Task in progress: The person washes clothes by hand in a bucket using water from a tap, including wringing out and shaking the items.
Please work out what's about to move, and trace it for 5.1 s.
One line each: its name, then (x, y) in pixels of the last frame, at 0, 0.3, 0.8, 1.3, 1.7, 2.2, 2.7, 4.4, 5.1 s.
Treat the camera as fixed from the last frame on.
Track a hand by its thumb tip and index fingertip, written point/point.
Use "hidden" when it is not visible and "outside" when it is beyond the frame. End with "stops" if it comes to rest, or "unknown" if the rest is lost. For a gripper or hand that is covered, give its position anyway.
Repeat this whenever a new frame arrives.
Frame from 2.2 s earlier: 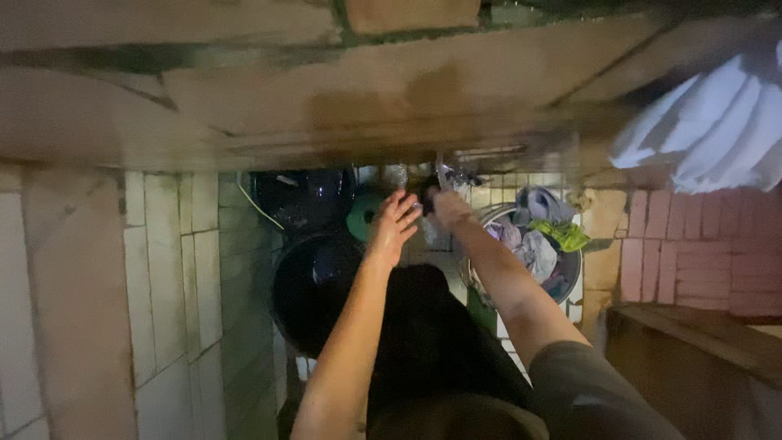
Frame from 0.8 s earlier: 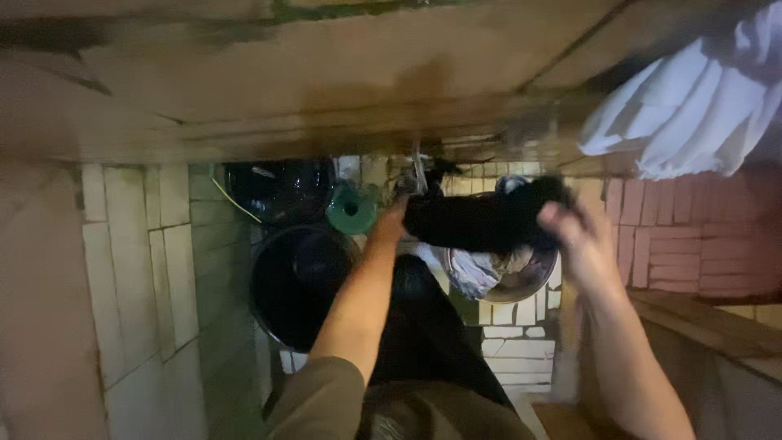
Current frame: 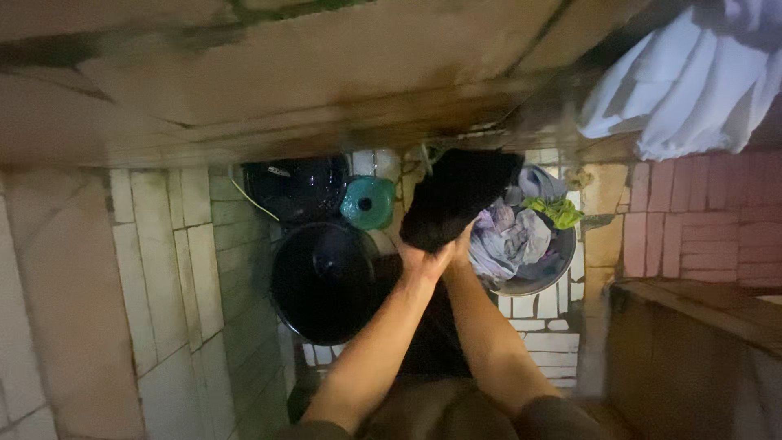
black garment: (455, 196) (447, 202) (445, 214) (448, 211) (443, 198) (447, 223) (477, 200) outside hidden
left hand: (404, 209)/(423, 190) (422, 203)/(446, 214) (443, 212)/(456, 219) (415, 228)/(446, 237) (436, 225)/(427, 208) (442, 178)/(450, 184) (439, 169)/(445, 171) outside (597, 227)/(612, 222)
right hand: (458, 206)/(438, 197) (447, 170)/(435, 174) (451, 179)/(459, 175) (479, 168)/(465, 163) (443, 178)/(459, 149) (461, 250)/(433, 234) (481, 211)/(502, 197) outside (633, 210)/(636, 203)

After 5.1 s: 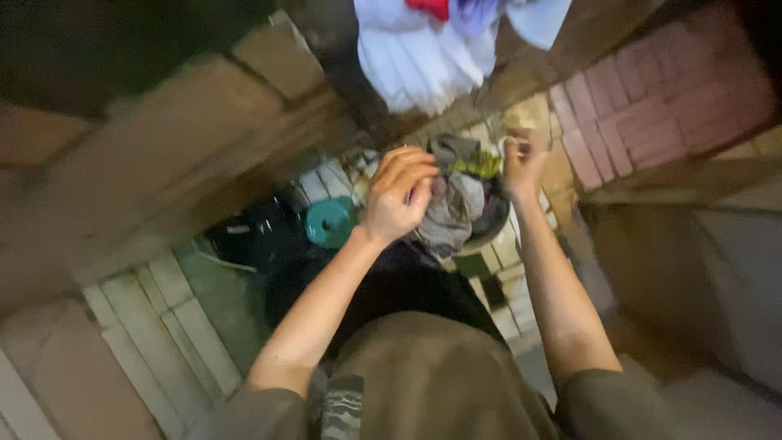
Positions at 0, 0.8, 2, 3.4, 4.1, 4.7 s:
gray-lavender garment: (452, 152) (458, 156) (438, 196) (466, 219) (391, 181) (362, 195)
lime green cloth: (480, 165) (480, 165) (480, 165) (518, 182) (451, 171) (451, 171)
left hand: (424, 175)/(429, 167) (375, 210)/(378, 199) (420, 198)/(430, 205) (435, 249)/(442, 215) (365, 174)/(372, 182) (353, 208)/(354, 209)
right hand: (511, 141)/(514, 133) (453, 186)/(450, 171) (452, 220)/(440, 220) (503, 209)/(508, 186) (420, 201)/(421, 198) (354, 189)/(354, 186)

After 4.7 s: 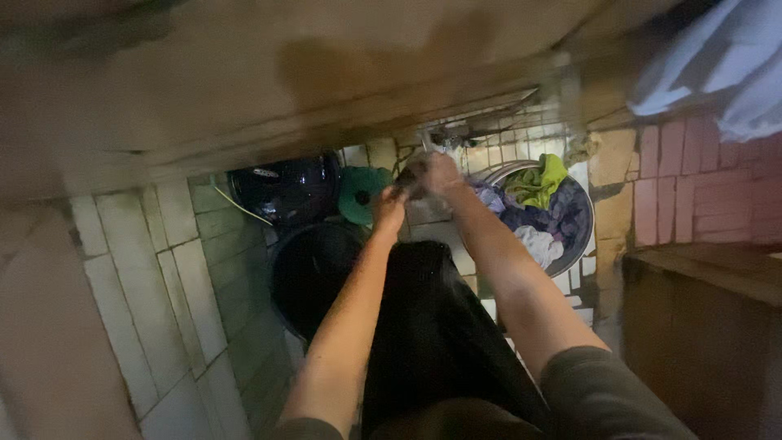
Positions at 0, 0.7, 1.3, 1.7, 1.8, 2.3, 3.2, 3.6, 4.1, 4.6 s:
gray-lavender garment: (414, 176) (450, 165) (426, 162) (424, 170) (425, 169) (435, 174) (416, 177) (417, 164) (445, 205) (430, 203)
left hand: (404, 188)/(400, 189) (452, 166)/(453, 163) (396, 184)/(399, 182) (404, 185)/(413, 195) (403, 183)/(417, 195) (415, 161)/(445, 166) (388, 194)/(402, 198) (404, 171)/(431, 176) (419, 171)/(437, 185) (413, 187)/(473, 183)
right hand: (415, 168)/(413, 164) (463, 203)/(464, 179) (425, 179)/(436, 170) (428, 177)/(438, 173) (425, 183)/(430, 173) (430, 206)/(432, 188) (423, 188)/(427, 181) (426, 181)/(421, 175) (488, 203)/(476, 195) (448, 203)/(433, 188)

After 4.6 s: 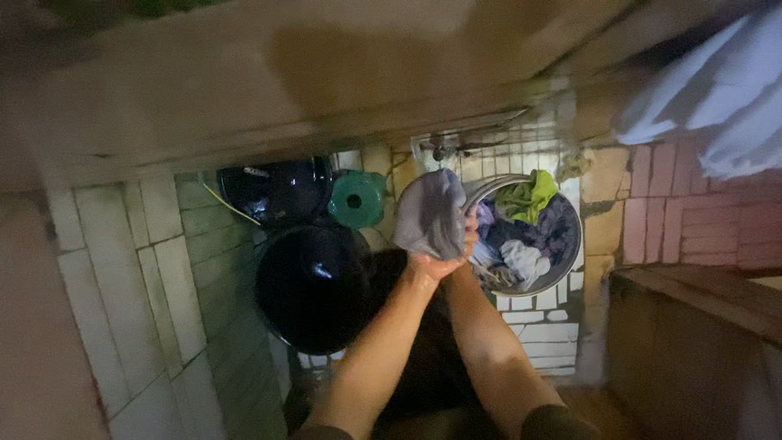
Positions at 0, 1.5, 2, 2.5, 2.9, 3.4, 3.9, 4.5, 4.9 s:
gray-lavender garment: (431, 214) (427, 181) (448, 194) (435, 198) (420, 181) (428, 189) (452, 200) (504, 225) hidden
left hand: (418, 199)/(477, 197) (433, 207)/(435, 212) (428, 166)/(440, 172) (408, 197)/(433, 189) (443, 201)/(441, 209) (422, 186)/(438, 195) (445, 207)/(465, 211) (497, 247)/(488, 220) (418, 270)/(420, 191)
right hand: (449, 214)/(434, 198) (417, 180)/(422, 176) (462, 189)/(454, 186) (450, 190)/(439, 184) (419, 177)/(423, 170) (443, 190)/(436, 190) (456, 164)/(448, 170) (508, 231)/(502, 204) unknown

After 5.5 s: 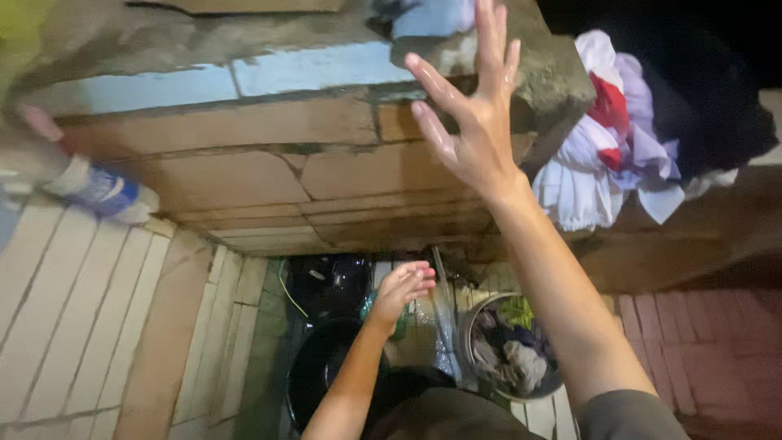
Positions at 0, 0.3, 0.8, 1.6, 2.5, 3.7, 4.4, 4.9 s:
lime green cloth: (517, 310) (517, 310) (517, 310) (524, 308) (421, 298) (452, 291) (455, 297) (458, 306)
left hand: (420, 271)/(428, 265) (439, 279)/(448, 276) (452, 307)/(456, 306) (454, 307)/(459, 305) (434, 298)/(445, 305) (416, 301)/(435, 299) (445, 284)/(457, 293) (452, 296)/(462, 297)
right hand: (420, 106)/(416, 68) (514, 209)/(521, 185) (554, 338)/(551, 330) (507, 327)/(503, 324) (439, 284)/(444, 288) (417, 294)/(427, 295) (442, 303)/(448, 301) (461, 294)/(458, 299)

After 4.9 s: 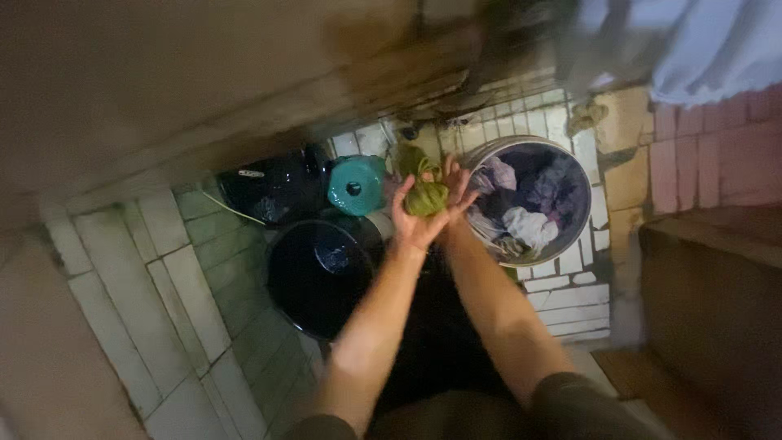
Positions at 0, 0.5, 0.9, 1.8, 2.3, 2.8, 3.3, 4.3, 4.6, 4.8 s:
lime green cloth: (423, 189) (387, 182) (400, 170) (445, 240) hidden hidden hidden hidden hidden hidden
off-white cloth: (530, 229) (530, 229) (530, 229) (530, 229) (530, 229) (530, 229) (530, 229) (489, 207) (457, 193) (449, 187)
left hand: (412, 181)/(427, 177) (402, 183)/(412, 187) (410, 165)/(422, 167) (423, 237)/(430, 210) (322, 273)/(355, 247) (336, 259)/(364, 242) (413, 221)/(424, 216) (436, 186)/(438, 188) (437, 173)/(441, 172) (404, 171)/(402, 174)
right hand: (427, 162)/(423, 166) (379, 164)/(395, 153) (415, 161)/(417, 164) (445, 246)/(441, 221) unknown

